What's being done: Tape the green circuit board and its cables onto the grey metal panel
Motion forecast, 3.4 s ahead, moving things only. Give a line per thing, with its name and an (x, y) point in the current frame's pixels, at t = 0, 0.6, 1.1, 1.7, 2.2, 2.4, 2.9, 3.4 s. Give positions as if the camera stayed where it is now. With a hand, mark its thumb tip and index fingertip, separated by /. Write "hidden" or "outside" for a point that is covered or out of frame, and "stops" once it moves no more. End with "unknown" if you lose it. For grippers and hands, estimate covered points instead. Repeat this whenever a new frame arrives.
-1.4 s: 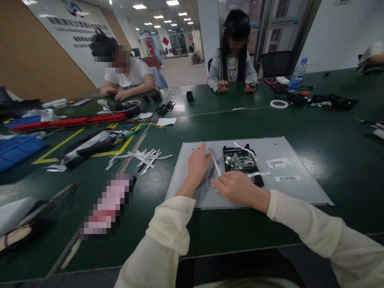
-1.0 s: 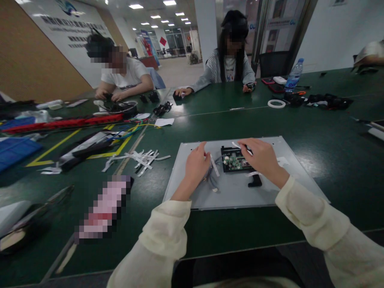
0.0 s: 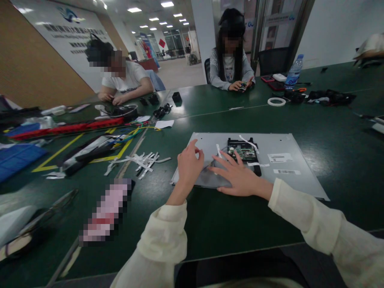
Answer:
grey metal panel: (249, 163) (285, 152) (309, 148) (312, 148) stops
green circuit board in black bracket with cables: (244, 154) (278, 139) (302, 137) (305, 137) (305, 137) (305, 137) (305, 137) hidden
short white tape strip: (219, 151) (255, 130) hidden hidden (281, 127) stops
white tape strip: (258, 164) (282, 150) hidden hidden hidden hidden (294, 144) (294, 144)
white tape strip: (249, 143) (286, 133) (314, 133) (316, 133) (316, 133) (316, 133) hidden hidden
left hand: (201, 151)/(198, 141) (204, 153)/(202, 142) (206, 154)/(204, 143) (207, 155)/(205, 144) stops
right hand: (219, 191)/(210, 169) (240, 149)/(243, 134) (260, 137)/(267, 126) (271, 133)/(271, 125) (289, 138)/(288, 137) (290, 134)/(289, 135) (314, 132)/(323, 128) unknown

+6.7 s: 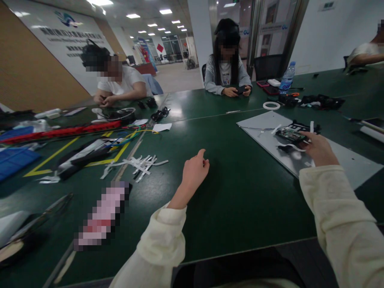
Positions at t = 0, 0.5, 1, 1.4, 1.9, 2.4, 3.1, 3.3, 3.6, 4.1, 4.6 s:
grey metal panel: (305, 149) (305, 149) (294, 147) stops
green circuit board in black bracket with cables: hidden hidden (280, 129) (262, 129) (237, 153) (234, 159) stops
short white tape strip: hidden hidden hidden (238, 121) (209, 153) (207, 158) (207, 161) (206, 161) (206, 163) stops
white tape strip: hidden hidden (281, 145) (272, 150) (253, 169) (250, 173) stops
white tape strip: hidden hidden (298, 122) (277, 118) (245, 134) (241, 138) (240, 139) stops
left hand: (208, 161)/(207, 150) (207, 160)/(206, 150) (207, 160)/(207, 150) (205, 157)/(205, 148) (209, 151)/(213, 151) (207, 154)/(206, 146) (204, 151)/(203, 146) (205, 152)/(203, 146) (205, 151)/(203, 146) (205, 150)/(202, 144) (211, 155)/(216, 156)

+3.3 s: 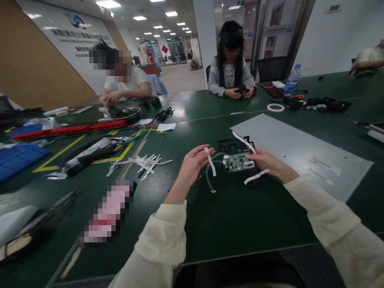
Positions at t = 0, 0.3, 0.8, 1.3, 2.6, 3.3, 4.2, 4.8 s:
green circuit board in black bracket with cables: (238, 162) (238, 163) (238, 164) (239, 162) (230, 170) (226, 167) stops
short white tape strip: (211, 162) (211, 163) (212, 167) (213, 165) (207, 180) (203, 178) stops
white tape strip: (256, 176) (256, 176) (257, 177) (257, 176) (251, 180) (242, 178) (189, 169) (223, 150)
white tape strip: (244, 141) (244, 142) (243, 143) (244, 142) (234, 153) (229, 151) hidden hidden
left hand: (210, 152)/(208, 146) (210, 152)/(208, 147) (210, 150)/(207, 144) (216, 156)/(220, 156) (217, 164)/(216, 159) (212, 162)/(212, 156) unknown
right hand: (246, 157)/(242, 151) (245, 158)/(242, 151) (245, 159)/(242, 153) (246, 157)/(244, 151) (272, 146)/(278, 142) (248, 172)/(247, 174) (198, 174)/(192, 169) (226, 155)/(222, 155)

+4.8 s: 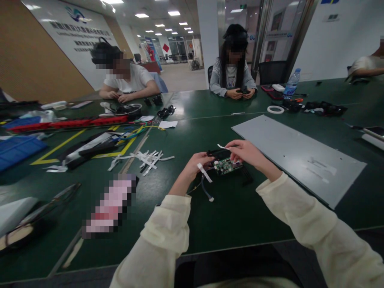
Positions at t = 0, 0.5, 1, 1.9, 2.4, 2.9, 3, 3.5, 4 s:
short white tape strip: (205, 172) (206, 176) (206, 175) (207, 176) (208, 177) stops
white tape strip: (225, 147) (212, 185) (207, 182) (193, 164) (195, 165) stops
white tape strip: hidden (231, 151) (231, 151) (231, 150) (230, 150) (230, 149) (230, 149) (228, 145) (195, 162)
right hand: (228, 152)/(224, 152) (216, 179)/(205, 175) (211, 189)/(213, 184) (197, 169)/(189, 165) (239, 143)/(237, 143) (235, 151)/(237, 147) (235, 151)/(238, 147) (233, 140)/(231, 139) (202, 165)/(196, 162)

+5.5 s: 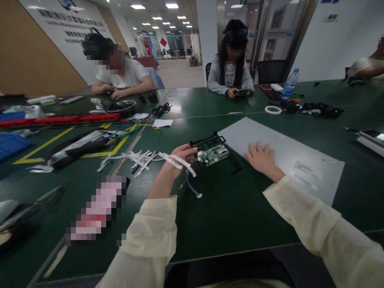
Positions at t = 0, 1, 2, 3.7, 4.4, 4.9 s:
grey metal panel: (280, 157) (239, 170) stops
green circuit board in black bracket with cables: (213, 154) (215, 159) (230, 163) stops
short white tape strip: (191, 170) (190, 172) (208, 172) (210, 165) (212, 168) (211, 168)
white tape strip: (171, 161) (170, 161) (192, 173) (182, 176) (196, 175) (196, 175)
white tape strip: (181, 162) (178, 161) (196, 169) (187, 175) (199, 173) (199, 174)
left hand: (198, 149)/(197, 147) (201, 151)/(200, 148) (213, 155)/(214, 150) (205, 168)/(198, 172) (211, 168)/(211, 164) (213, 173)/(211, 162)
right hand: (247, 153)/(252, 144) (232, 173)/(223, 169) (243, 160)/(243, 149) (241, 170)/(239, 164) stops

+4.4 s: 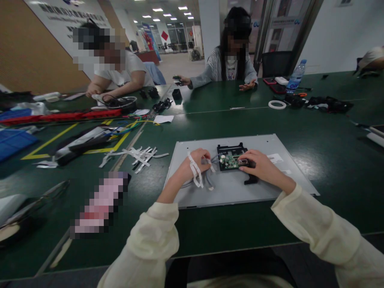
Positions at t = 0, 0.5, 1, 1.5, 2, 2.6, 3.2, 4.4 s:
short white tape strip: (211, 165) (210, 165) (207, 157) stops
white tape strip: (195, 172) (195, 172) (194, 169) (210, 181) (206, 175) (226, 159) stops
white tape strip: (198, 170) (198, 171) (198, 166) (207, 174) (248, 136) (243, 147) stops
left hand: (210, 165)/(210, 161) (212, 170)/(210, 159) (211, 151)/(207, 145) (219, 152)/(216, 143) (213, 149)/(212, 142) (236, 140)/(239, 138) (229, 146)/(236, 144) (229, 146)/(237, 145)
right hand: (241, 168)/(239, 162) (241, 168)/(239, 162) (242, 159)/(237, 152) (224, 184)/(221, 180) (255, 144)/(253, 144) (249, 148)/(249, 145) (250, 151)/(247, 149) (250, 155)/(251, 152)

